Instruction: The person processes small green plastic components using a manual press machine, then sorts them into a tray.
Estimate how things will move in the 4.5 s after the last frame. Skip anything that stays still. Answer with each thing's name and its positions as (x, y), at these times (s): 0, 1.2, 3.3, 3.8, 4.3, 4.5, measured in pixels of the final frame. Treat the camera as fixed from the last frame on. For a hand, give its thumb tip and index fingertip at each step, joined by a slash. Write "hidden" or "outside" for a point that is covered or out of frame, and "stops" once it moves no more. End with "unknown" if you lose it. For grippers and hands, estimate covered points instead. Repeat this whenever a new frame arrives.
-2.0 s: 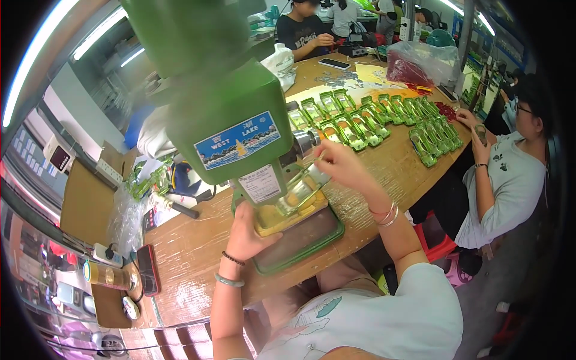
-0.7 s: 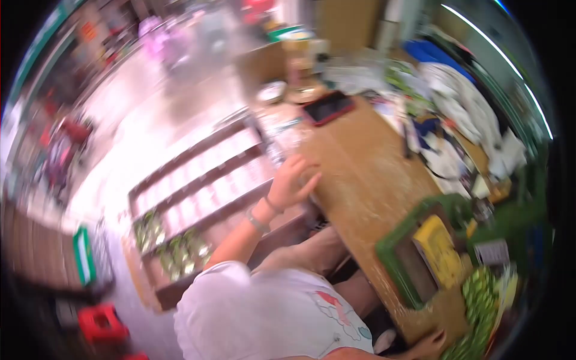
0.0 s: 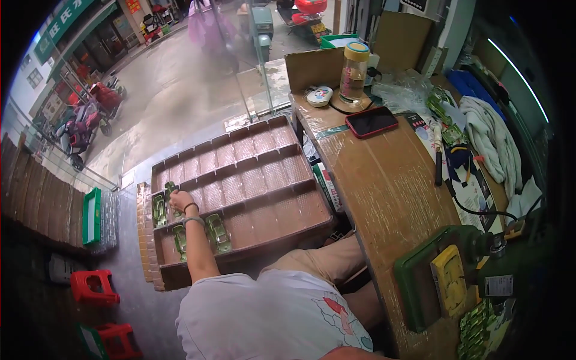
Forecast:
green toy car shell: (172, 195) (419, 286) hidden (453, 282) (454, 281) (453, 277)
yellow jig block: (449, 279) (449, 279) hidden (432, 289) (430, 287) (428, 282)
left hand: (177, 193)/(176, 191) (391, 283)/(420, 260) unknown
right hand: (438, 357)/(437, 357) (421, 295)/(424, 283) unknown

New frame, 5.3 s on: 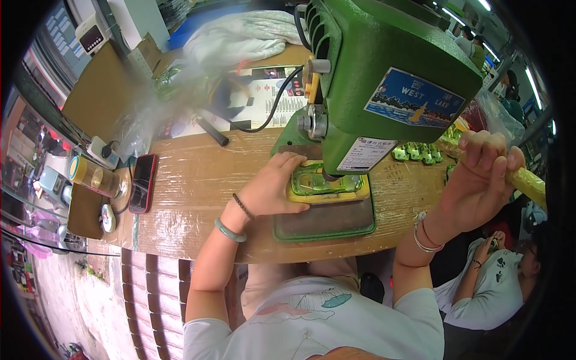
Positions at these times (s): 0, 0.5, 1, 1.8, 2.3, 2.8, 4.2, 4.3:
green toy car shell: (327, 181) (326, 182) (325, 180) (371, 169) (437, 181) hidden hidden hidden
green toy car shell: hidden hidden hidden hidden hidden outside (247, 253) (256, 250)
yellow-wrapped press lever: (495, 165) (476, 210) hidden hidden hidden hidden hidden hidden
right hand: (502, 163)/(507, 160) (476, 220)/(487, 211) (397, 84)/(389, 70) (405, 166)/(409, 162) (444, 203)/(449, 199) (435, 193)/(435, 190) (273, 277)/(263, 255) (281, 267)/(273, 243)

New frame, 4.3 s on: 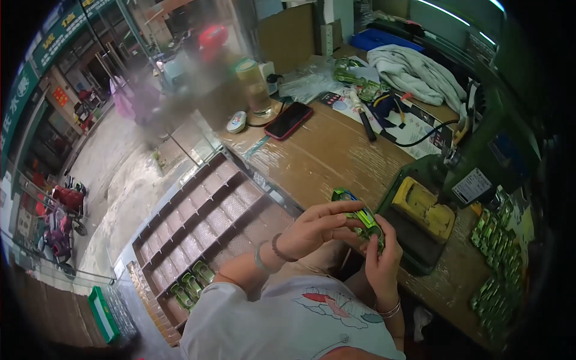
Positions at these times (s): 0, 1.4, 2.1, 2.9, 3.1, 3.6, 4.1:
green toy car shell: (359, 217) (433, 211) (424, 211) (428, 213) (428, 213) (428, 215) (433, 216)
yellow-wrapped press lever: hidden hidden hidden (539, 237) (513, 274) hidden (539, 234)
yellow jig block: (424, 209) (428, 222) (425, 215) (428, 218) (428, 218) stops
left hand: (339, 217)/(358, 212) (411, 224)/(428, 190) (404, 223)/(424, 180) (407, 224)/(427, 179) (408, 224)/(428, 180) (404, 223)/(423, 189) (409, 225)/(428, 191)
right hand: (364, 243)/(376, 220) (445, 226)/(451, 230) (548, 157)/(542, 145) unknown

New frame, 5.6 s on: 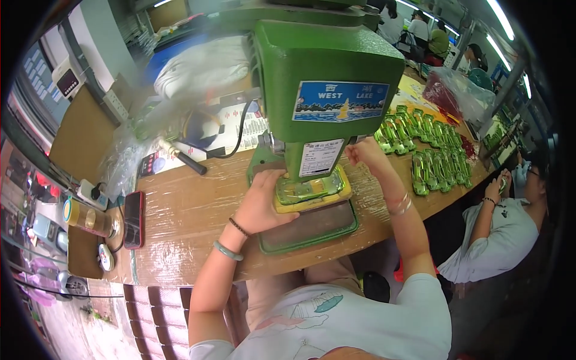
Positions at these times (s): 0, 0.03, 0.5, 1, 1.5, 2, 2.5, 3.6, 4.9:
green toy car shell: (310, 187) (310, 187) (351, 172) (414, 176) hidden hidden hidden (406, 175) (406, 175)
green toy car shell: hidden hidden hidden hidden outside (208, 356) (277, 270) (304, 186) (310, 187)
yellow jig block: (312, 197) (312, 196) (309, 194) (306, 186) (306, 186) (306, 186) (306, 186) (309, 200) (313, 195)
left hand: (294, 214)/(285, 171) (294, 215)/(285, 172) (287, 214)/(279, 173) (282, 218)/(262, 171) outside (202, 349)/(209, 351) (276, 282)/(267, 272) (300, 203)/(287, 168) (299, 213)/(284, 171)
right hand: (343, 140)/(342, 145) (343, 144)/(344, 150) (375, 163)/(373, 157) (417, 188)/(422, 180) (381, 202)/(379, 209) (337, 235)/(333, 230) (297, 250)/(291, 245) (330, 175)/(338, 172) (482, 77)/(454, 74)

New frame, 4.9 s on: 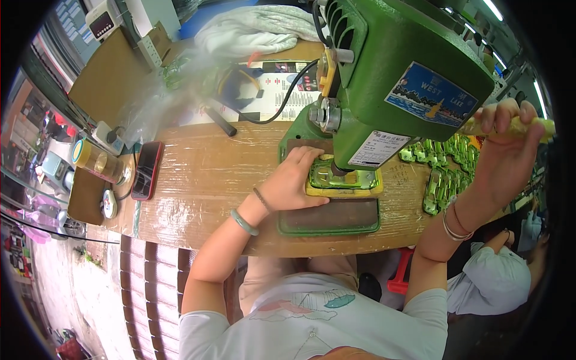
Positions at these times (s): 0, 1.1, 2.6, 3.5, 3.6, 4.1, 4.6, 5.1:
green toy car shell: (343, 176) (342, 176) (334, 175) (331, 175) (332, 175) (340, 169) (409, 189) hidden
yellow-wrapped press lever: (508, 127) (510, 140) (502, 181) hidden hidden hidden hidden hidden
yellow jig block: (344, 185) (343, 185) (336, 186) (332, 186) (333, 184) (332, 184) (333, 177) (327, 172)
left hand: (324, 200)/(320, 152) (322, 199)/(319, 152) (313, 198)/(313, 152) (309, 200)/(311, 154) (308, 200)/(311, 154) (307, 200)/(311, 154) (304, 198)/(305, 152) (255, 219)/(238, 198)
right hand: (538, 128)/(518, 115) (537, 152)/(519, 135) (524, 215)/(510, 188) (393, 121)/(386, 118) (386, 133)/(381, 131) (373, 157)/(378, 159) (425, 206)/(426, 198) (413, 206)/(415, 199)

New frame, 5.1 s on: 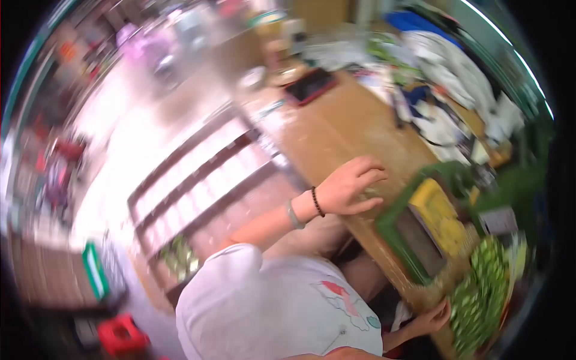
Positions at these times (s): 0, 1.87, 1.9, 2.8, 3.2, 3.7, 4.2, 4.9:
green toy car shell: (184, 255) (483, 253) (490, 246) (460, 230) (469, 226) stops
yellow jig block: (439, 217) (439, 217) (439, 217) (433, 236) stops
left hand: (377, 199)/(384, 174) (387, 220)/(412, 192) (391, 209)/(414, 180) (422, 232)/(447, 203) (420, 232)/(451, 197) stops
right hand: (445, 304)/(449, 301) (428, 256)/(428, 245) (431, 256)/(432, 246) (457, 242)/(459, 250) (489, 233)/(485, 226) unknown

